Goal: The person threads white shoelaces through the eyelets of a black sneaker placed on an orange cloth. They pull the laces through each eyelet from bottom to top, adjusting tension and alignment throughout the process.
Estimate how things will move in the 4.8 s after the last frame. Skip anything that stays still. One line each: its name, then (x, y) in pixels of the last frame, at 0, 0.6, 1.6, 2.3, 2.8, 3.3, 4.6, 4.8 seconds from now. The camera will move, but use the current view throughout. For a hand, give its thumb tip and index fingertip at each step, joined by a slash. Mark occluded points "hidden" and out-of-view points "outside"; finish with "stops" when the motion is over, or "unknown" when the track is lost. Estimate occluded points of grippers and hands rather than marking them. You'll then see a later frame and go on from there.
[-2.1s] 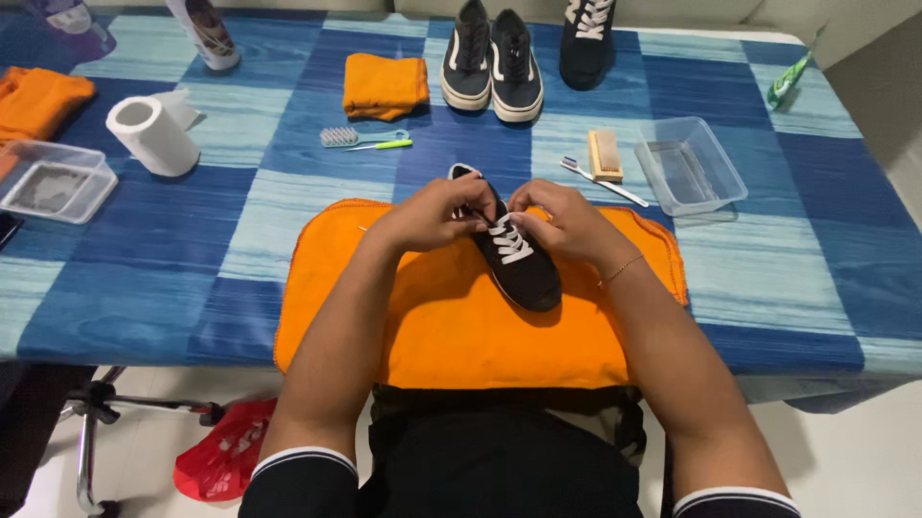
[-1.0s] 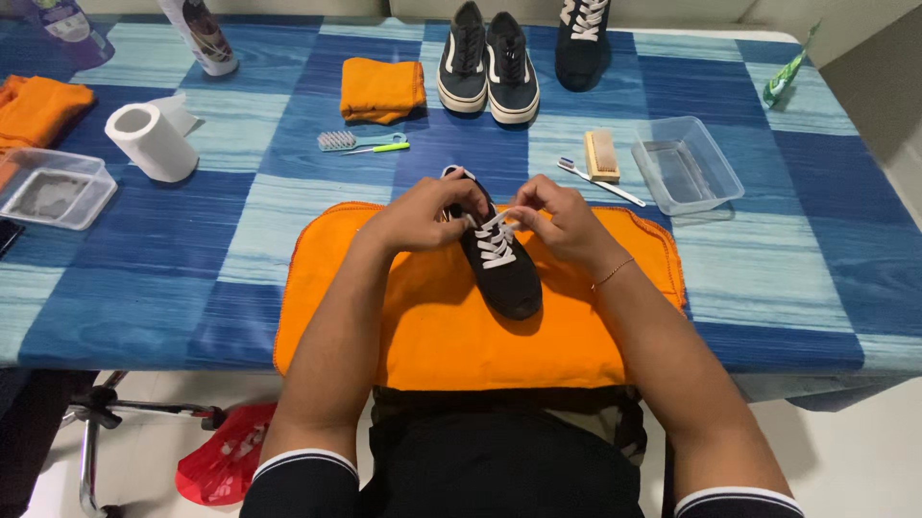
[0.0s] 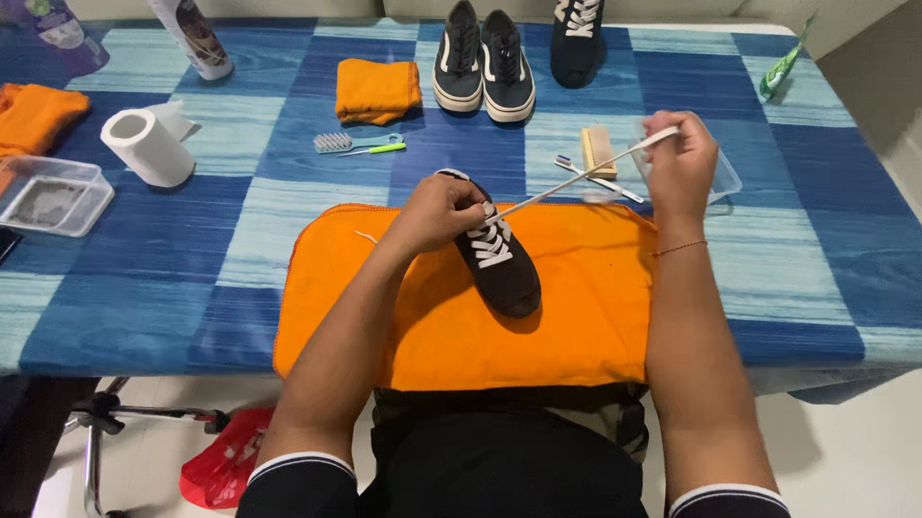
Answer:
white shoelace: (498, 229) (504, 253) (496, 248) (495, 244) (498, 242) (491, 229) (497, 239) (501, 237)
left hand: (482, 211)/(487, 215) (478, 206)/(482, 213) (481, 212)/(486, 220) (486, 205)/(488, 220) (488, 204)/(491, 209) (412, 128)/(422, 127) (507, 207)/(511, 195) (508, 203)/(512, 195)
right hand: (656, 113)/(640, 130) (594, 251)/(558, 214) (539, 195)/(531, 190) (502, 213)/(506, 214) (502, 205)/(497, 190) (491, 210)/(496, 206) (523, 205)/(522, 186) (512, 210)/(514, 202)

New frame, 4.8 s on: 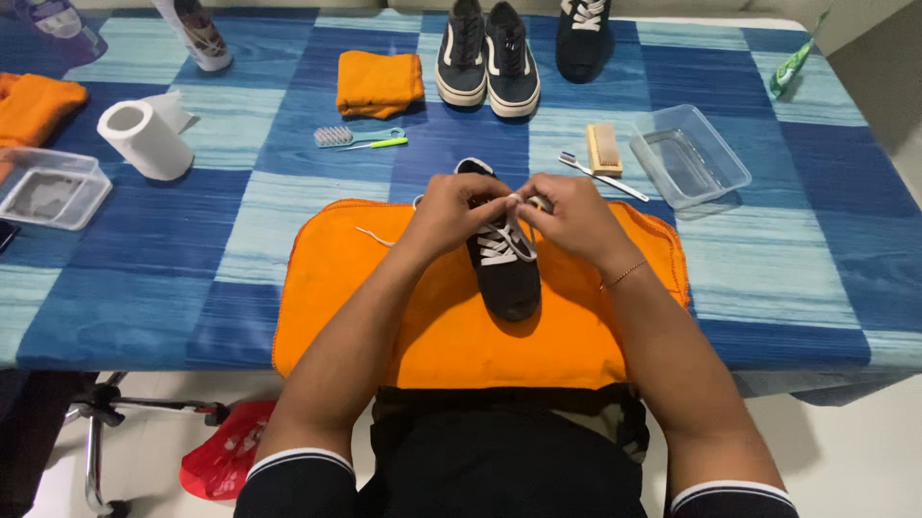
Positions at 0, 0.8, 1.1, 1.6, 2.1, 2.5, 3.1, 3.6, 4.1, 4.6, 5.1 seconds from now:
black sneaker with white laces: (503, 249) (500, 248) (515, 240) (517, 237) (520, 243) (513, 232) (522, 246) (521, 239) (523, 240) (520, 239) (498, 242)
white shoelace: (503, 236) (504, 227) (509, 226) (515, 225) (509, 235) (516, 214) (492, 219) (526, 221) (524, 227) (517, 228) (503, 232)
left hand: (510, 201)/(515, 193) (502, 193)/(509, 187) (495, 180)/(502, 176) (475, 190)/(478, 184) (500, 189)/(498, 179) (443, 169)/(446, 156) (498, 197)/(493, 191) (478, 189)/(485, 183) (492, 204)/(519, 199) (497, 194)/(518, 175) (490, 188)/(514, 179)
right hand: (514, 209)/(516, 200) (611, 157)/(601, 165) (558, 169)/(553, 182) (544, 164)/(551, 147) (491, 203)/(480, 194) (559, 196)/(554, 203) (481, 232)/(504, 212) (611, 172)/(607, 170) (532, 197)/(532, 179) (516, 201)/(522, 200) (514, 205)/(511, 200)

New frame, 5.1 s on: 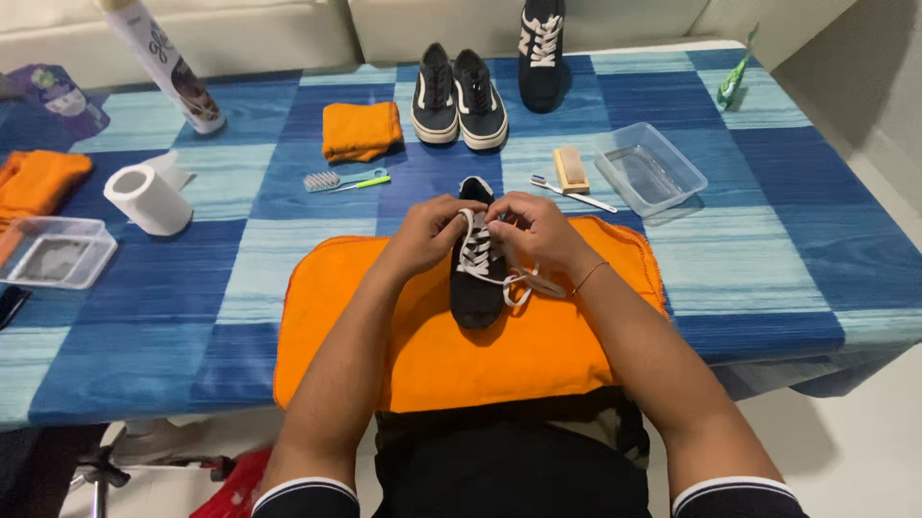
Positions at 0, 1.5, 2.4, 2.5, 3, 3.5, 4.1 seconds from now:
left hand: (465, 211)/(486, 201) (469, 229)/(469, 221) (468, 228)/(472, 219) (471, 228)/(479, 212) (470, 235)/(470, 224) (476, 229)/(469, 232) (466, 223)/(464, 235)
right hand: (488, 224)/(486, 220) (495, 211)/(496, 224) (479, 229)/(478, 224) (479, 229)/(478, 223) (510, 194)/(509, 198) (524, 184)/(516, 191) (556, 173)/(555, 169)

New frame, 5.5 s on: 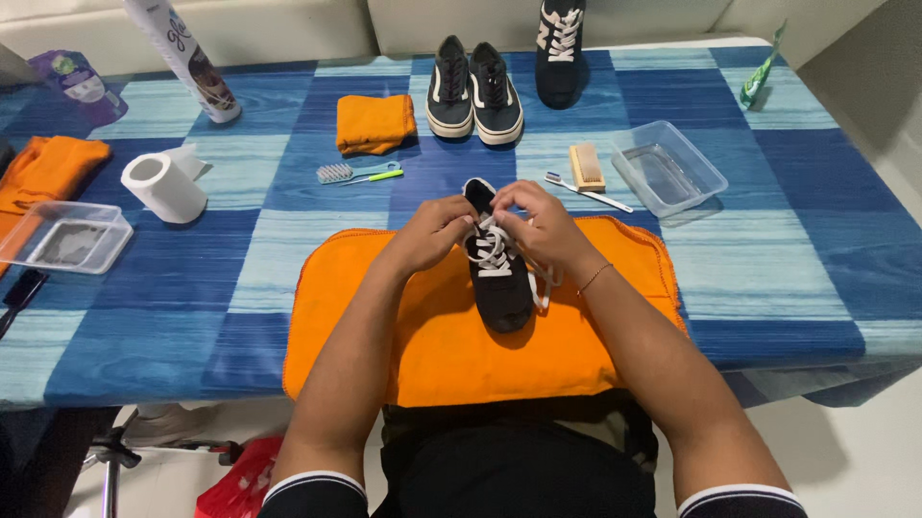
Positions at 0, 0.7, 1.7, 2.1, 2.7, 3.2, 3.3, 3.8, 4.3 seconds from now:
left hand: (470, 217)/(475, 234) (477, 220)/(471, 234) (475, 222)/(469, 231) (486, 228)/(483, 228) (485, 212)/(491, 214) (490, 206)/(466, 228) (488, 211)/(479, 226) (485, 200)/(483, 210) (483, 225)/(478, 240)
right hand: (496, 210)/(498, 213) (573, 162)/(569, 167) (505, 218)/(507, 220) (520, 211)/(508, 207) (489, 175)/(466, 166) (468, 106)/(423, 70) (468, 138)/(453, 130) (490, 226)/(482, 202) (496, 221)/(492, 211)

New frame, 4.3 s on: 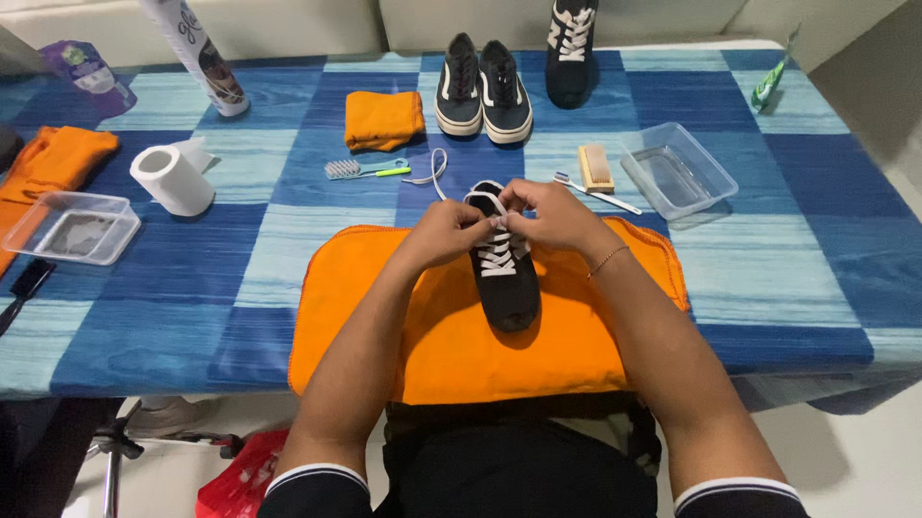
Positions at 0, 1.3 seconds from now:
left hand: (490, 224)/(485, 239) (514, 232)/(493, 219)

